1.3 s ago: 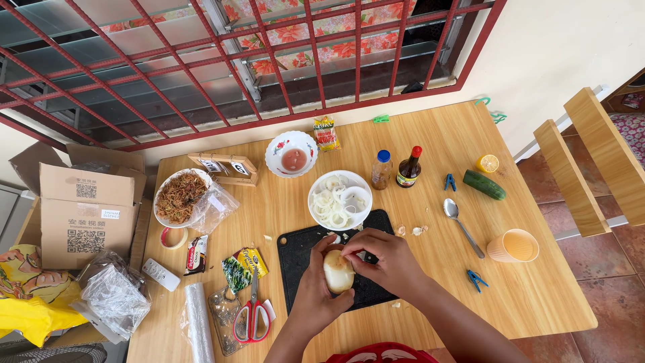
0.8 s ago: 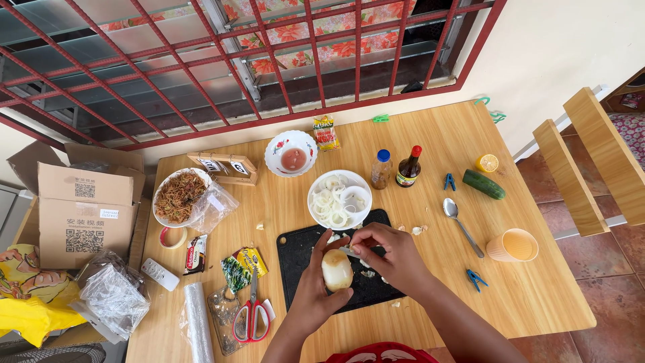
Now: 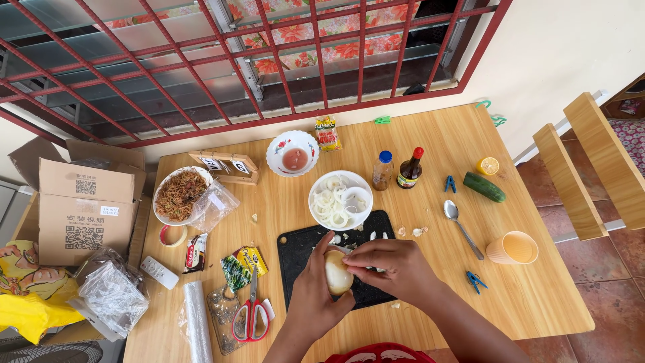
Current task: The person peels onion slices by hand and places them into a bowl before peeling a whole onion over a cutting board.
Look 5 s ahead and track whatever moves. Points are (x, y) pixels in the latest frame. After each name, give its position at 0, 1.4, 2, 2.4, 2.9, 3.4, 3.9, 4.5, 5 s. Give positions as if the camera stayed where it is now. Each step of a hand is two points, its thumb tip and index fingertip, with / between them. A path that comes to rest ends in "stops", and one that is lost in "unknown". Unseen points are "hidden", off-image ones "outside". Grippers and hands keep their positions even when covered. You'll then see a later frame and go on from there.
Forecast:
left hand: (347, 293)/(328, 234) (348, 289)/(327, 235) (346, 287)/(324, 234) (345, 285)/(322, 233) (345, 288)/(326, 234) (345, 288)/(326, 236) (345, 286)/(323, 233) (346, 288)/(326, 235) (338, 299)/(344, 240)
right hand: (353, 271)/(348, 261) (354, 268)/(349, 260) (355, 266)/(351, 257) (353, 268)/(352, 260) (351, 265)/(345, 254) (351, 264)/(348, 256) (351, 266)/(352, 260) (353, 263)/(350, 256) (355, 246)/(353, 237)

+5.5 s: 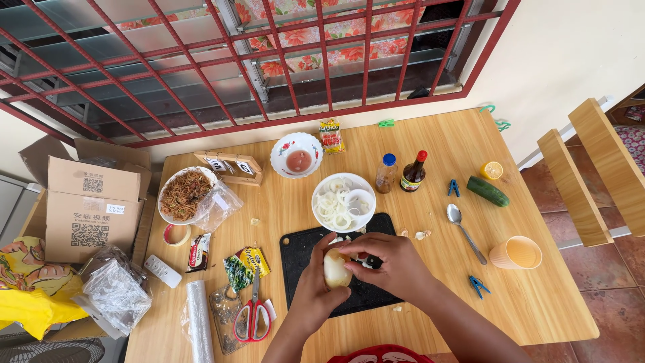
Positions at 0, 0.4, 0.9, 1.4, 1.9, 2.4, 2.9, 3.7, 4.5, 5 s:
whole white onion: (337, 269) (338, 266) (331, 267) (334, 267) (335, 269) (336, 273) (311, 263) stops
left hand: (344, 291)/(335, 237) (344, 288)/(332, 235) (327, 289)/(340, 243) (337, 289)/(335, 240) (339, 288)/(330, 238) (336, 296)/(334, 241) (299, 279)/(319, 240) (310, 276)/(312, 244) (323, 288)/(311, 243) (322, 278)/(310, 238)
right hand: (349, 267)/(343, 250) (353, 257)/(357, 246) (367, 238)/(372, 233) (349, 264)/(344, 253) (350, 263)/(348, 256) (370, 234)/(370, 228) (344, 263)/(346, 259) (347, 257)/(345, 249) (330, 283)/(331, 266) (332, 271)/(333, 264)

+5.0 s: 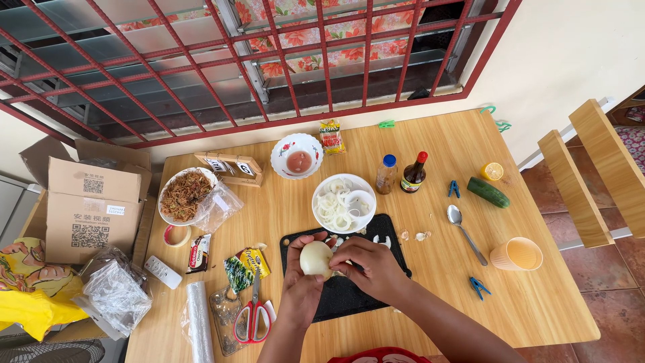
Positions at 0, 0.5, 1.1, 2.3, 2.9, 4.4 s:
whole white onion: (316, 260) (302, 252) (294, 254) (317, 258) stops
left hand: (324, 277)/(311, 238) (301, 253)/(291, 238) (279, 245)/(291, 244) (333, 277)/(306, 239) (336, 278)/(311, 247) (334, 281)/(304, 245)
right hand: (334, 270)/(334, 263) (340, 272)/(340, 270) (349, 262)/(347, 260) (342, 259)/(338, 248) (342, 259)/(341, 250) (350, 243)/(353, 238)

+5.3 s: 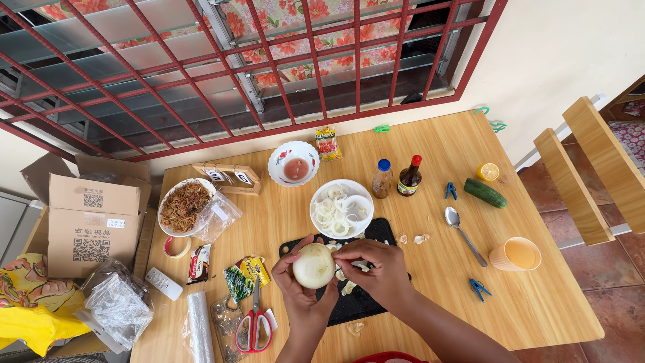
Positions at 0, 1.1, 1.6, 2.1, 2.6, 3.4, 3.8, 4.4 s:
whole white onion: (313, 265) (306, 264) (315, 269) (319, 273) (320, 274) (312, 270) (316, 269) (341, 265)
left hand: (336, 280)/(299, 254) (313, 280)/(292, 247) (320, 284)/(306, 248) (334, 295)/(309, 257) (335, 297)/(313, 260) (324, 295)/(303, 248) (328, 291)/(301, 236) (333, 274)/(325, 244)
right hand: (340, 263)/(340, 255) (349, 241)/(349, 237) (350, 242)/(352, 236) (345, 264)/(339, 254) (338, 270)/(336, 258) (362, 234)/(360, 233) (351, 248)/(350, 243) (344, 274)/(340, 246)

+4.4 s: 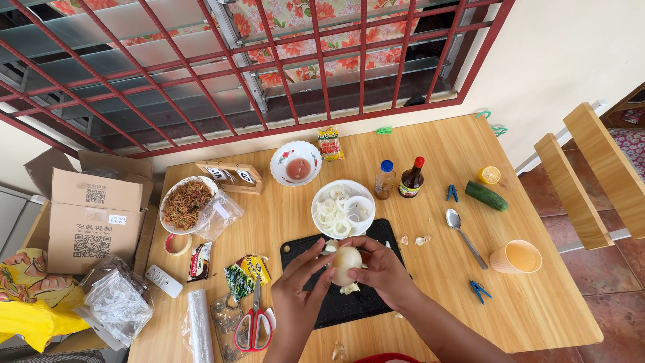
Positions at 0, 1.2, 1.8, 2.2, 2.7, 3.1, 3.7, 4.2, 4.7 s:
whole white onion: (346, 265) (350, 265) (339, 264) (339, 267) (331, 264) (327, 260) (331, 268) (328, 264) (329, 263)
left hand: (337, 275)/(330, 245) (324, 259)/(324, 248) (346, 275)/(323, 238) (349, 288)/(319, 236) (318, 267)/(333, 240) (336, 271)/(319, 236) (341, 287)/(313, 237) (348, 279)/(304, 234) (345, 278)/(303, 234)
right hand: (349, 274)/(344, 247) (352, 283)/(353, 247) (346, 272)/(344, 252) (357, 249)/(354, 246) (353, 255)/(350, 247) (346, 269)/(344, 252) (364, 232)/(364, 230) (342, 279)/(337, 265) (343, 272)/(338, 264)

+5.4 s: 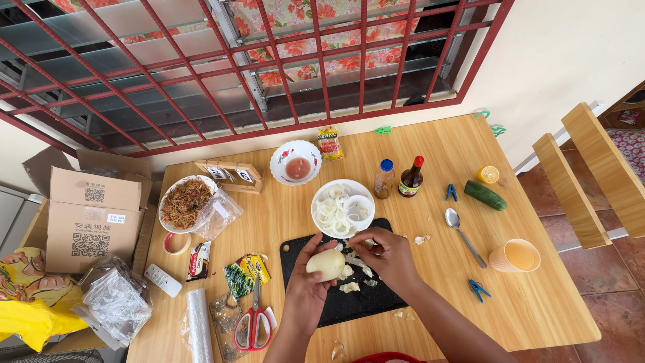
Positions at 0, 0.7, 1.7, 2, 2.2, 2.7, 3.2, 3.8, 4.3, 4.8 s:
left hand: (324, 277)/(315, 234) (314, 257)/(321, 240) (316, 264)/(323, 251) (322, 265)/(324, 249) (321, 267)/(328, 253) (324, 270)/(322, 251) (324, 266)/(321, 250) (330, 271)/(323, 251) stops
right hand: (356, 248)/(355, 241) (344, 260)/(341, 250) (348, 264)/(348, 253) (350, 259)/(354, 252) (354, 251)/(359, 242) (349, 264)/(350, 255) (346, 262)/(345, 254) (348, 267)/(347, 255) (348, 267)/(345, 255) (348, 255)/(352, 247)

